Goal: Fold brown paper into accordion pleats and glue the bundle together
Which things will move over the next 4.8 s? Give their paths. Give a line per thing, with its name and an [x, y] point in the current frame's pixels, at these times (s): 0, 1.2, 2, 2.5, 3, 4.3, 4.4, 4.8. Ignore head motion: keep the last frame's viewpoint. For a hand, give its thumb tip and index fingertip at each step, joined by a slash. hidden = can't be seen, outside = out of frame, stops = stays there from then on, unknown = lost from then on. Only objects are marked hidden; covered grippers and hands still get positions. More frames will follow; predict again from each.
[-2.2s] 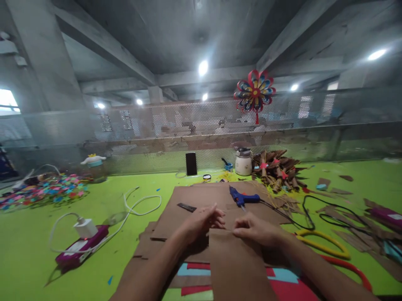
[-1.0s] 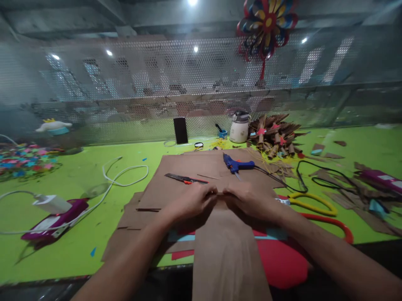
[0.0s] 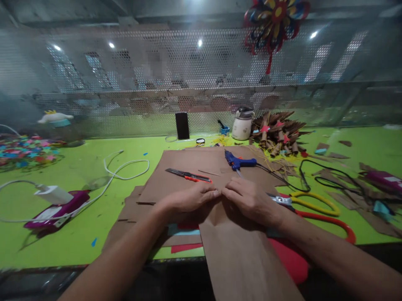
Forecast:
long brown paper strip: [240, 255] [227, 271] [229, 263] [232, 265] [235, 261] [231, 249] [232, 251] [236, 253]
left hand: [222, 193]/[220, 204] [220, 198]/[222, 198] [201, 201]/[206, 200] [205, 205]/[208, 203] [219, 189]/[208, 197] [219, 193]/[214, 196] [219, 192]/[212, 196] [216, 195]/[212, 200]
right hand: [227, 199]/[226, 202] [224, 198]/[219, 198] [238, 202]/[235, 203] [238, 204]/[237, 203] [237, 202]/[238, 202] [227, 190]/[232, 193] [228, 189]/[235, 192] [232, 187]/[234, 191]

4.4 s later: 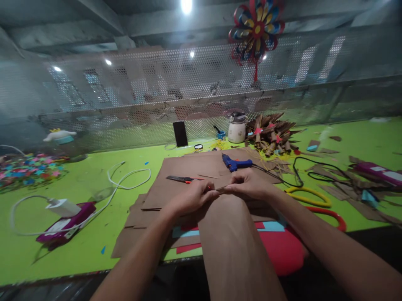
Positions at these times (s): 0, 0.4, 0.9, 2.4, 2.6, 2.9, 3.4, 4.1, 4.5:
long brown paper strip: [234, 247] [237, 248] [244, 254] hidden hidden [233, 259] [232, 254] [238, 228] [236, 238]
left hand: [218, 193]/[212, 198] [215, 196]/[212, 201] [218, 197]/[214, 202] [218, 192]/[221, 194] [208, 176]/[212, 178] [214, 201]/[211, 205] [213, 196]/[212, 198] [204, 199]/[209, 201] [199, 203]/[203, 204]
right hand: [226, 189]/[233, 192] [229, 187]/[232, 191] [226, 194]/[228, 200] unknown

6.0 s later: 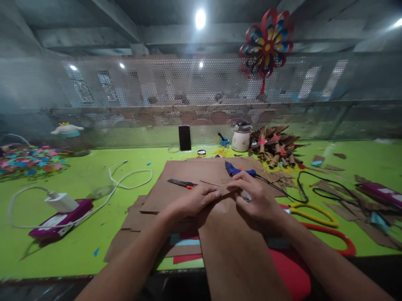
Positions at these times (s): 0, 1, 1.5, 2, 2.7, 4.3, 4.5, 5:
long brown paper strip: [234, 249] [228, 248] [228, 250] [229, 254] [229, 252] [235, 269] [229, 260] [227, 251]
left hand: [222, 194]/[221, 204] [225, 197]/[221, 205] [226, 200]/[219, 205] [218, 202]/[209, 210] [214, 200]/[209, 205] [215, 210]/[213, 210] [214, 208]/[214, 210] [216, 205]/[216, 210]
right hand: [237, 194]/[228, 188] [234, 197]/[234, 204] [229, 201]/[225, 202] [234, 202]/[236, 212] [233, 201]/[236, 211] [223, 205]/[220, 208] [223, 206]/[222, 208] [226, 206]/[224, 208]

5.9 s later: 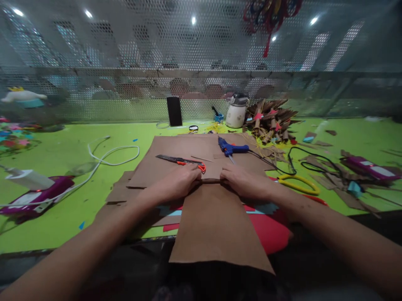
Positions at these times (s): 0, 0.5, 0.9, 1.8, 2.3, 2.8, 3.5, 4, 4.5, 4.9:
long brown paper strip: [217, 219] [218, 228] [216, 225] [209, 233] [209, 227] [211, 222] [205, 228] [211, 240] [209, 225] [212, 233]
left hand: [201, 181]/[198, 185] [197, 186]/[200, 186] [194, 191]/[199, 189] [212, 180]/[203, 185] [208, 179]/[205, 182] [207, 181]/[201, 184] [193, 174]/[188, 181] [199, 189]/[195, 193] [200, 176]/[202, 177] [203, 186]/[202, 185]
right hand: [226, 181]/[224, 185] [225, 184]/[227, 185] [225, 189]/[224, 189] [228, 181]/[230, 182] [212, 179]/[215, 184] [220, 180]/[222, 184] [223, 170]/[226, 179] [214, 195]/[201, 189] [207, 183]/[207, 186] [208, 185]/[206, 186]

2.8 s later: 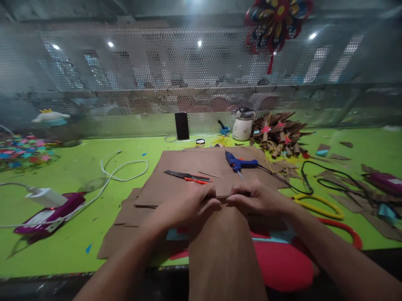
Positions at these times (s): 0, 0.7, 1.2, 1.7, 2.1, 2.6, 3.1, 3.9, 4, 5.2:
long brown paper strip: [224, 251] [217, 257] [226, 278] [220, 252] [224, 261] [230, 261] [229, 259] [228, 247] [230, 254] [228, 265]
left hand: [218, 202]/[211, 205] [203, 195]/[197, 202] [211, 213]/[206, 216] [210, 196]/[212, 196] [213, 205]/[212, 204] [213, 203]/[212, 203] [212, 203]/[209, 206] [202, 205]/[206, 207] [201, 208]/[207, 209] [225, 204]/[215, 210]
right hand: [231, 200]/[233, 205] [234, 190]/[238, 199] [229, 227]/[214, 216] [217, 203]/[217, 206] [218, 205]/[216, 205] [221, 202]/[219, 205] [221, 204]/[220, 207] [235, 204]/[238, 206] [236, 206]/[237, 206] [237, 203]/[231, 194]

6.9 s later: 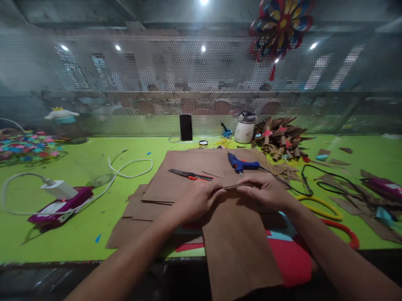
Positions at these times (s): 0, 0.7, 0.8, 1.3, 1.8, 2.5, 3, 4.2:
long brown paper strip: [237, 241] [239, 244] [232, 243] [227, 243] [228, 241] [234, 260] [197, 225] [226, 242]
left hand: [225, 192]/[219, 199] [223, 198]/[219, 201] [223, 197]/[221, 202] [219, 198]/[217, 203] [216, 192]/[205, 200] [229, 228]/[222, 231] [214, 194]/[219, 188] [218, 195]/[217, 197]
right hand: [240, 190]/[234, 190] [235, 194]/[231, 199] [234, 196]/[229, 197] [231, 196]/[228, 200] [241, 188]/[246, 199] [244, 235]/[230, 220] [233, 202]/[232, 203] [228, 199]/[228, 203]

